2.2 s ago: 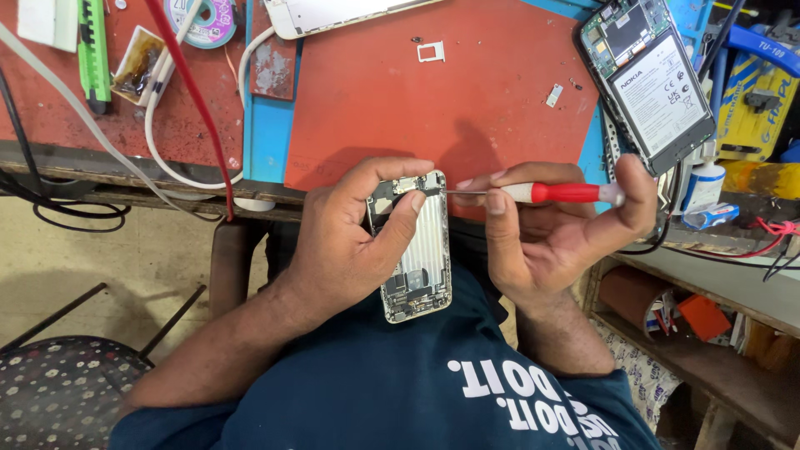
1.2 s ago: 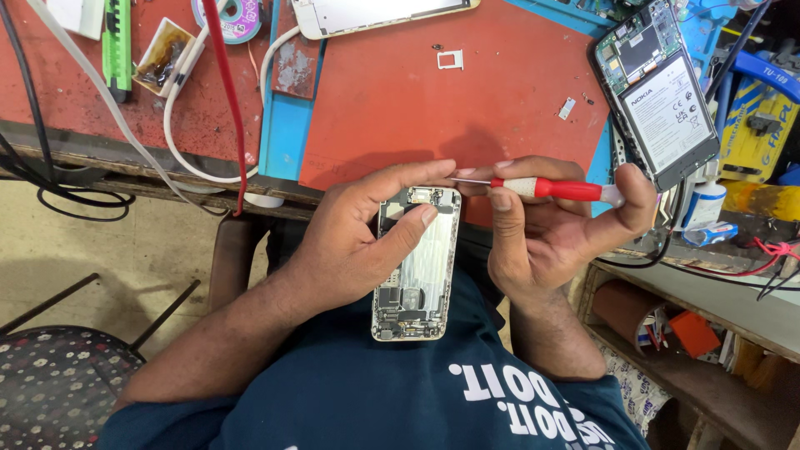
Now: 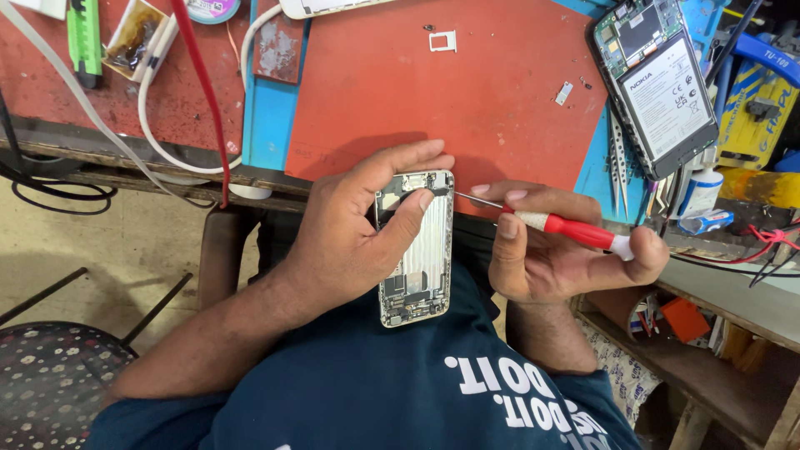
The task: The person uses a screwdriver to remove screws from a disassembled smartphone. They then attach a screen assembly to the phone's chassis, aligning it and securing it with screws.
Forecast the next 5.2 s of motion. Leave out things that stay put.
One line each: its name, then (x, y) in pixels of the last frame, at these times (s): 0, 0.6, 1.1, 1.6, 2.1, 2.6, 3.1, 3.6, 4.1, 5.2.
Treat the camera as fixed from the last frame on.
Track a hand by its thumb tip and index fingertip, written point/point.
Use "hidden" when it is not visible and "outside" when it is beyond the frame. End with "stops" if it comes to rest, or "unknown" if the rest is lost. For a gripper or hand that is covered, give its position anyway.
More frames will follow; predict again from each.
open smartphone chassis: (415, 249) (414, 248) (414, 249) (413, 246) (412, 243) (412, 241) (413, 240) (414, 237) (406, 249) (347, 108)
red and white screwdriver: (554, 224) (536, 230) (532, 233) (531, 232) (516, 222) (512, 220) (506, 225) (505, 219) (594, 270) (597, 104)
left hand: (425, 198)/(436, 146) (423, 197)/(433, 146) (422, 197)/(435, 146) (423, 196)/(433, 147) (423, 196)/(432, 144) (421, 195)/(429, 143) (416, 196)/(426, 147) (420, 190)/(428, 143) (407, 190)/(416, 142) (377, 201)/(372, 136)
right hand: (508, 212)/(633, 229) (489, 215)/(594, 243) (514, 240)/(536, 211) (598, 251)/(506, 213) (489, 222)/(583, 242) (512, 243)/(582, 231) (499, 249)/(577, 253) (478, 232)/(560, 236) (558, 253)/(657, 231) (552, 92)/(587, 82)

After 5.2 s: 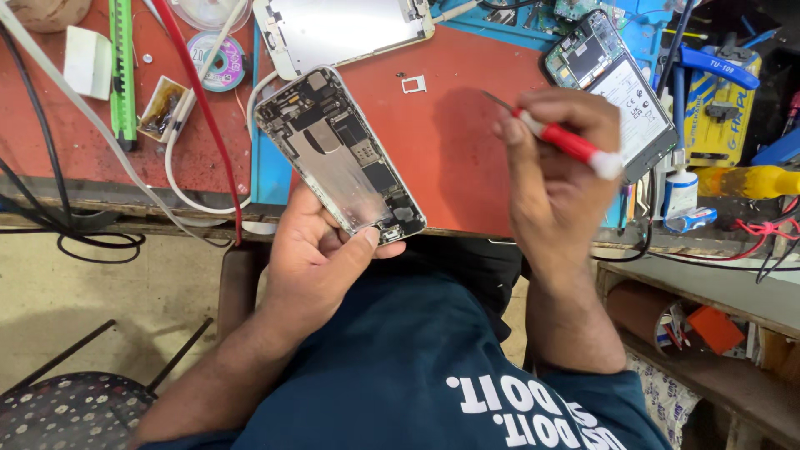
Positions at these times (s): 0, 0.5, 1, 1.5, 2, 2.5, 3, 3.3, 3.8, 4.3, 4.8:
open smartphone chassis: (340, 155) (341, 140) (363, 88) (387, 82) (389, 90) (385, 85) (382, 87) (382, 87) (384, 85) (385, 66) (385, 71)
red and white screwdriver: (552, 134) (524, 109) (542, 118) (529, 169) (511, 165) (491, 172) (484, 175) (479, 183) (452, 189) (446, 189) (456, 182)
left hand: (371, 231)/(363, 176) (375, 215)/(367, 166) (383, 176)/(362, 119) (391, 166)/(373, 114) (387, 157)/(378, 104) (384, 154)/(375, 105) (382, 154)/(373, 105) (383, 154)/(372, 108) (384, 152)/(370, 106) (398, 151)/(382, 99) (393, 148)/(379, 103)
right hand: (513, 127)/(541, 116) (491, 107)/(517, 97) (510, 115)/(548, 102) (494, 169)/(617, 126) (478, 170)/(590, 126) (456, 173)/(538, 155) (449, 176)/(526, 157) (448, 182)/(520, 173) (434, 194)/(495, 181) (430, 195)/(466, 186) (451, 204)/(505, 172)

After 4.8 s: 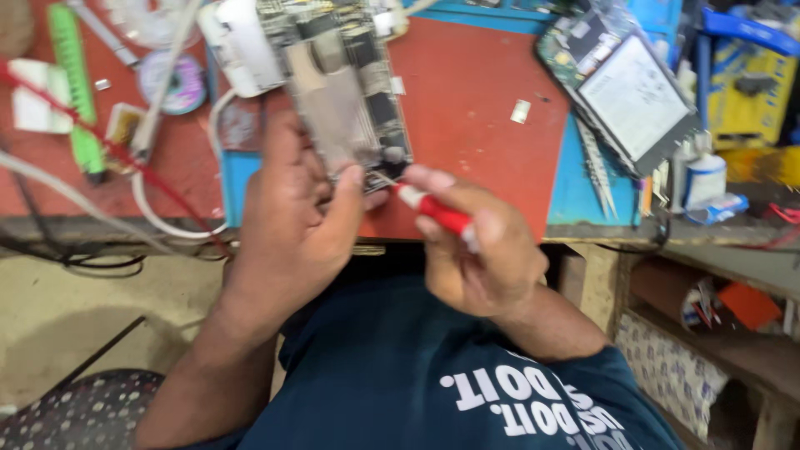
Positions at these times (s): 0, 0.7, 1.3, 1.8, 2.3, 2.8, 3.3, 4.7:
open smartphone chassis: (342, 87) (339, 100) (338, 100) (344, 104) (351, 112) (351, 116) (350, 115) (365, 109)
red and white screwdriver: (426, 205) (438, 212) (436, 212) (471, 217) (458, 215) (450, 221) (446, 229) (456, 222)
left hand: (359, 169)/(340, 122) (350, 175)/(334, 126) (351, 176)/(332, 124) (349, 176)/(327, 116) (349, 181)/(329, 103) (351, 183)/(327, 103) (348, 182)/(324, 102) (356, 188)/(327, 112)
right hand: (429, 222)/(470, 201) (436, 220)/(508, 222) (434, 219)/(500, 225) (459, 220)/(536, 223) (449, 219)/(508, 221) (442, 222)/(496, 228) (436, 231)/(487, 243) (445, 226)/(514, 221)

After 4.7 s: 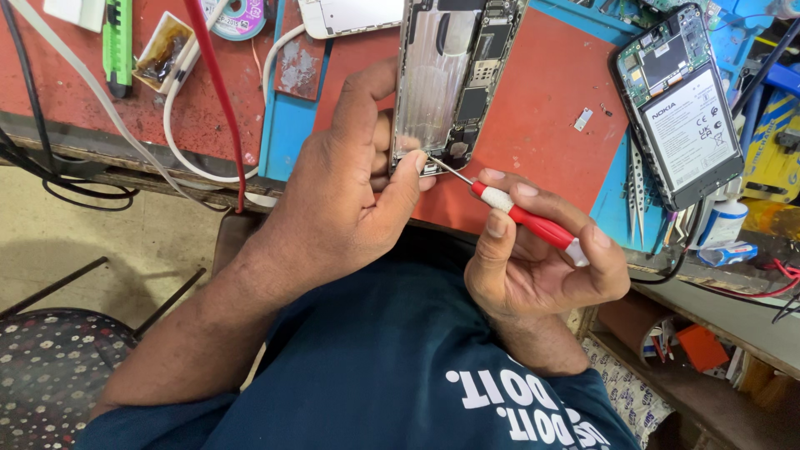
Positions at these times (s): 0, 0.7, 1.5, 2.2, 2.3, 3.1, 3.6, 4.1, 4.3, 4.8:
open smartphone chassis: (451, 72) (448, 72) (436, 77) (430, 77) (430, 76) (428, 70) (430, 70) (424, 54) (355, 116) (430, 194)
red and white screwdriver: (516, 214) (491, 227) (486, 221) (480, 221) (477, 224) (472, 223) (476, 206) (497, 222) (616, 191) (642, 197)
left hand: (416, 157)/(409, 65) (420, 155)/(406, 60) (413, 153)/(403, 64) (407, 161)/(391, 69) (407, 160)/(389, 65) (407, 160)/(391, 66) (407, 157)/(394, 64) (399, 140)/(395, 56) (356, 208)/(343, 115) (423, 263)/(417, 199)
right hand: (498, 216)/(587, 224) (476, 226)/(557, 263) (493, 235)/(564, 275) (480, 230)/(563, 258) (477, 228)/(556, 261) (468, 229)/(518, 238) (477, 208)/(551, 224) (476, 211)/(536, 200) (593, 194)/(645, 185) (543, 237)/(563, 225)

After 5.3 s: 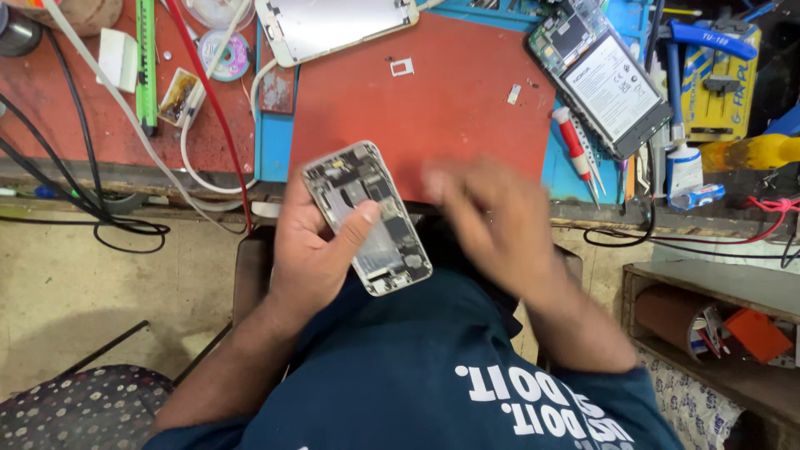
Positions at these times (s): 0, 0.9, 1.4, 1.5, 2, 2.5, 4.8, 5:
open smartphone chassis: (368, 219) (349, 215) (356, 212) (356, 214) (365, 220) (361, 223) (358, 149) (361, 207)
small SIM card tray: (401, 67) (391, 200) (395, 209) hidden hidden hidden hidden hidden
white phone screen assembly: (338, 21) (338, 21) (338, 21) (338, 21) (338, 21) (338, 21) hidden (572, 150)
left hand: (371, 209)/(355, 165) (363, 211)/(302, 125) (377, 216)/(314, 135) (377, 216)/(319, 138) (376, 216)/(332, 138) (371, 216)/(335, 144) (309, 147)/(297, 105) (335, 173)/(327, 132)
right hand: (441, 186)/(438, 175) (419, 206)/(413, 188) (413, 220)/(409, 202) (415, 221)/(412, 192) (414, 218)/(408, 199) (412, 220)/(403, 207) unknown

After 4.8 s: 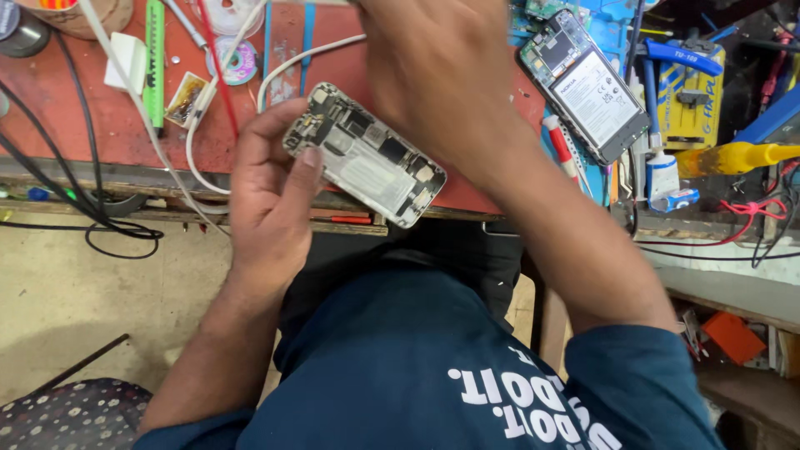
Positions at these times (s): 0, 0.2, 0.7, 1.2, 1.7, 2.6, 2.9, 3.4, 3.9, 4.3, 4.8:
open smartphone chassis: (365, 155) (368, 210) (440, 292) (442, 249) (440, 253) (439, 257) (440, 256) (441, 262) (440, 268) (443, 285) (443, 292)
white phone screen assembly: hidden (573, 139) (585, 286) (558, 172) (538, 191) (564, 142) (558, 144) (544, 146) (542, 148) (542, 163) (529, 180)
left hand: (319, 153)/(307, 113) (343, 178)/(335, 139) (441, 276)/(445, 223) (457, 227)/(455, 229) (454, 245)/(453, 232) (453, 240)/(445, 187) (454, 241)/(444, 189) (458, 247)/(452, 198) (457, 252)/(453, 208) (461, 259)/(455, 229) (461, 259)/(455, 233)

